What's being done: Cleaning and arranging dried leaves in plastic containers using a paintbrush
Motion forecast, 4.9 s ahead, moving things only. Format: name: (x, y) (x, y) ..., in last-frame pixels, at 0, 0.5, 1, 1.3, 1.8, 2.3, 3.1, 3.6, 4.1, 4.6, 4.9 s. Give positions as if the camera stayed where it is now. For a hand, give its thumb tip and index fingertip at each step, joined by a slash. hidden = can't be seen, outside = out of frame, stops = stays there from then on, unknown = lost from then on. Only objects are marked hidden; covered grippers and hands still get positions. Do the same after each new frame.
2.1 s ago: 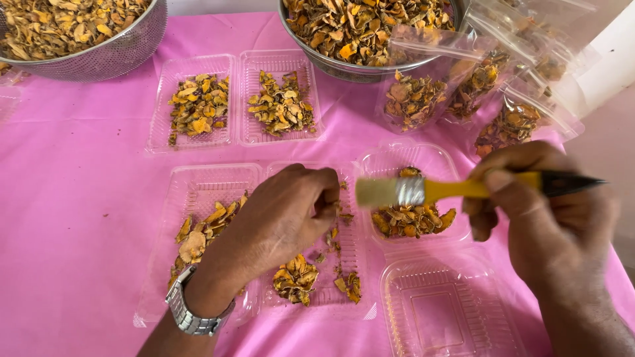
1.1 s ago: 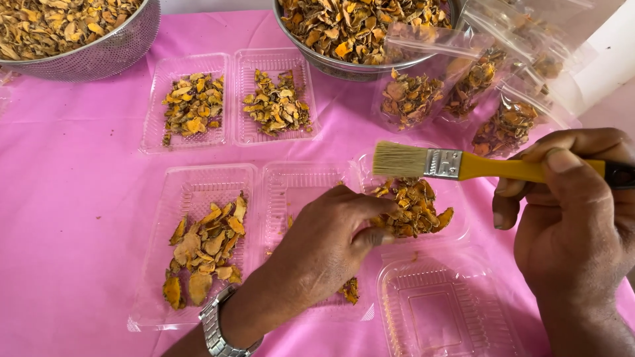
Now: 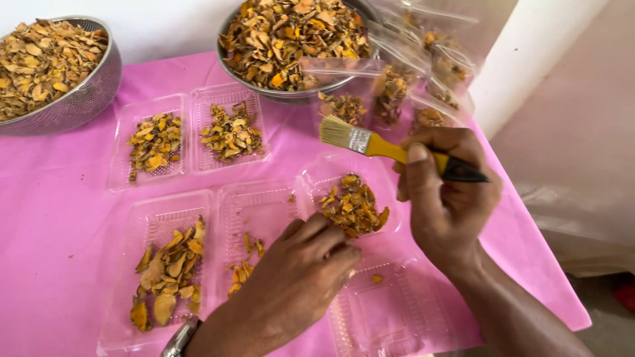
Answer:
yellow-handled paintbrush: (399, 153) (411, 147) (420, 143) (413, 152) (385, 161) (388, 162) (357, 200) (371, 194) (416, 140) (412, 141) (409, 148)
left hand: (350, 272)/(356, 260) (371, 276)/(372, 272) (353, 213)/(339, 219) (305, 253)/(307, 244) (308, 304)/(301, 279) (300, 294)/(300, 289) (274, 218)/(274, 212) (276, 219)/(277, 209) (326, 205)/(330, 213) (315, 217)/(328, 217) (296, 286)/(302, 271)
right hand: (420, 147)/(415, 150) (427, 145)/(417, 149) (436, 141)/(421, 140) (429, 148)/(420, 148) (402, 154)/(400, 153) (407, 151)/(404, 152) (372, 183)/(362, 187) (387, 184)/(379, 186) (443, 125)/(430, 133) (437, 126)/(422, 133) (435, 133)/(423, 139)

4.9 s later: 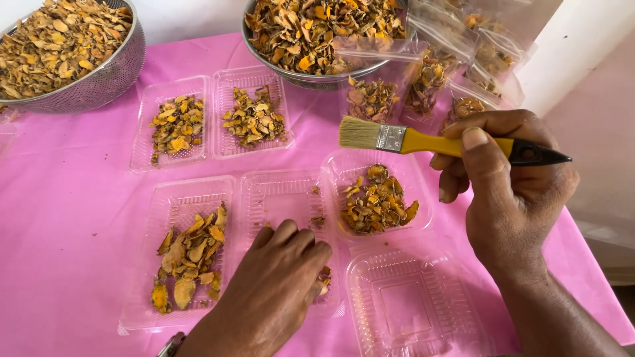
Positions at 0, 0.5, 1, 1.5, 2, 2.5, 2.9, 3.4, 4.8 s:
yellow-handled paintbrush: (446, 146) (443, 147) (440, 147) (442, 147) (385, 208) (459, 132) (460, 132) (445, 145) (357, 204)
small yellow dried piece: hidden hidden hidden (314, 248) (297, 220) hidden hidden hidden hidden
left hand: (312, 283)/(319, 268) (322, 281)/(323, 279) (321, 280)/(320, 269) (309, 259)/(309, 256) (290, 226)/(298, 226) (340, 198)/(345, 206) (311, 222)/(317, 222) (282, 279)/(278, 249) (271, 189)/(290, 195)
right hand: (478, 130)/(462, 137) (470, 130)/(456, 139) (468, 131)/(460, 140) (471, 132)/(459, 140) (398, 193)/(383, 194) (494, 117)/(477, 129) (494, 116)/(481, 128) (473, 126)/(463, 139) (367, 210)/(361, 198)

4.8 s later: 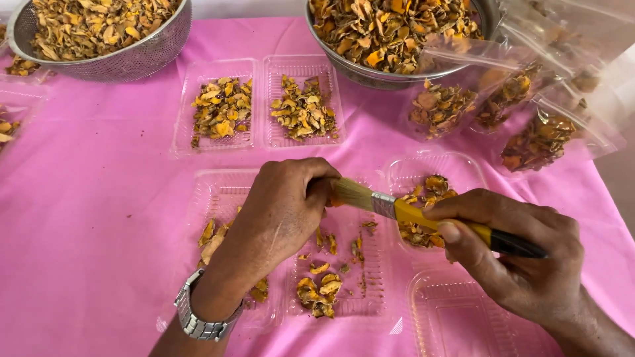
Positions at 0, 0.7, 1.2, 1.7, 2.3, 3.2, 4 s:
yellow-handled paintbrush: (432, 219) (445, 217) (531, 167) (516, 176) (492, 187) (467, 220) (530, 180)
round orange dried slice: (333, 199) (338, 201) (428, 234) (421, 229) stops
left hand: (323, 189)/(341, 198) (321, 190)/(345, 197) (410, 238)/(431, 206) (310, 245)/(333, 228) (322, 252)/(335, 242) (335, 203)/(346, 210) (397, 230)/(408, 186)
right hand: (446, 228)/(434, 213) (467, 207)/(454, 202) (575, 147)/(553, 164) (556, 157)/(527, 164) (519, 168)/(503, 170) (479, 215)/(464, 207) (568, 165)/(547, 171)

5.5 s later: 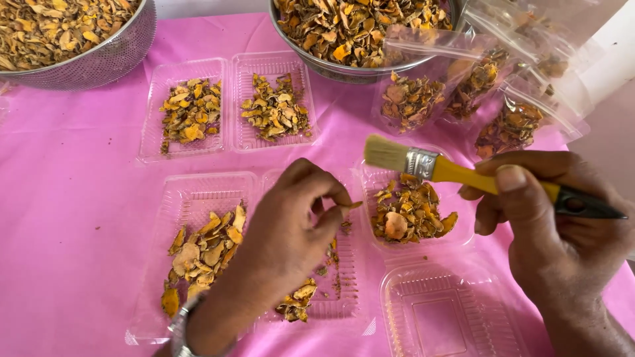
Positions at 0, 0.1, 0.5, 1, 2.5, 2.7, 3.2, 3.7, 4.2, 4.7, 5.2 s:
yellow-handled paintbrush: (481, 180) (482, 182) (485, 182) (481, 183) (447, 213) (434, 224) (496, 158) (484, 175) (470, 182) (467, 183) (434, 199)
left hand: (344, 217)/(348, 212) (368, 222)/(373, 220) (332, 258)/(319, 264) (301, 273)/(309, 266) (316, 182)/(314, 187) (320, 187)/(317, 193) (388, 210)/(384, 210) (309, 255)/(307, 241) (295, 261)/(307, 249) (316, 268)/(315, 242) (309, 221)/(303, 217)
right hand: (503, 167)/(485, 169) (511, 168)/(494, 168) (512, 167)/(495, 169) (508, 169)/(490, 170) (463, 210)/(448, 201) (454, 208)/(436, 206) (532, 141)/(511, 145) (510, 162)/(489, 162) (486, 173)/(472, 167) (484, 173)/(468, 170) (456, 202)/(429, 192)

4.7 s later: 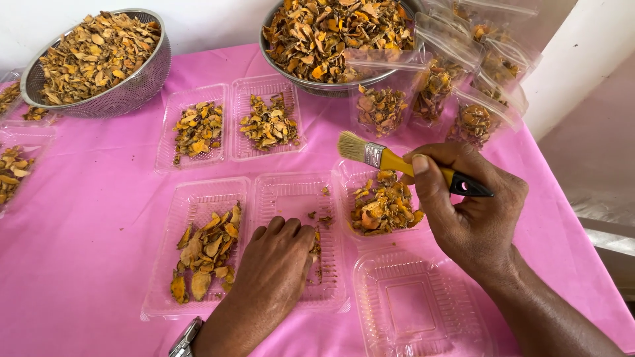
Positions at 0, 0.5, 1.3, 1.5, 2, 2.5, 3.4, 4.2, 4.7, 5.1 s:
yellow-handled paintbrush: (411, 169) (383, 183) (384, 192) (387, 198) (410, 172) (447, 149) (420, 167) (367, 210) (372, 213) (423, 158)
small brown dried piece: hidden (293, 204) (295, 207) (303, 205) (322, 199) hidden hidden hidden hidden hidden
narrow dried piece: hidden (315, 240) (315, 240) (315, 240) (315, 240) hidden hidden (293, 219) (294, 217) (315, 210)
left hand: (309, 261)/(309, 237) (294, 214)/(291, 211) (288, 207)/(292, 202) (293, 205)/(295, 205) (319, 209)/(320, 205) (359, 211)/(355, 216) (306, 252)/(313, 233) (292, 220)/(295, 216) (294, 217)/(297, 214) (312, 213)/(313, 208)
right hand: (421, 159)/(413, 159) (397, 183)/(382, 179) (395, 188)/(381, 192) (397, 189)/(381, 191) (419, 168)/(405, 168) (467, 132)/(456, 143) (429, 156)/(423, 156) (377, 207)/(363, 200) (380, 201)/(367, 204) (438, 146)/(423, 154)

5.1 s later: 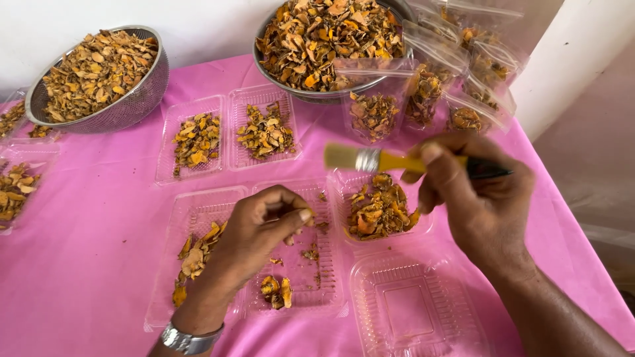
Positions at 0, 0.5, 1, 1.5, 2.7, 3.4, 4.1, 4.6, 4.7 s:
yellow-handled paintbrush: (413, 164) (428, 147) (421, 155) (419, 157) (385, 187) (425, 144) (427, 154) (405, 165) (387, 184)
tiny dried fragment: (322, 227) (322, 227) (322, 227) (322, 227) (300, 202) (328, 200) hidden hidden hidden
long pale yellow dried slice: (286, 293) (286, 293) (286, 293) (286, 293) (286, 293) (286, 293) (286, 293) (298, 283) (294, 254)
left hand: (309, 220)/(310, 215) (329, 208)/(334, 209) (352, 220)/(349, 224) (314, 224)/(298, 222) (295, 202)/(297, 199) (324, 208)/(325, 204) (297, 290)/(292, 277) (295, 281)/(289, 281) (293, 254)/(293, 255)
right hand: (426, 152)/(413, 159) (449, 133)/(433, 144) (438, 140)/(422, 149) (432, 145)/(420, 152) (395, 183)/(380, 187) (442, 138)/(427, 142) (445, 140)/(432, 144) (415, 157)/(403, 159) (398, 175)/(387, 175)

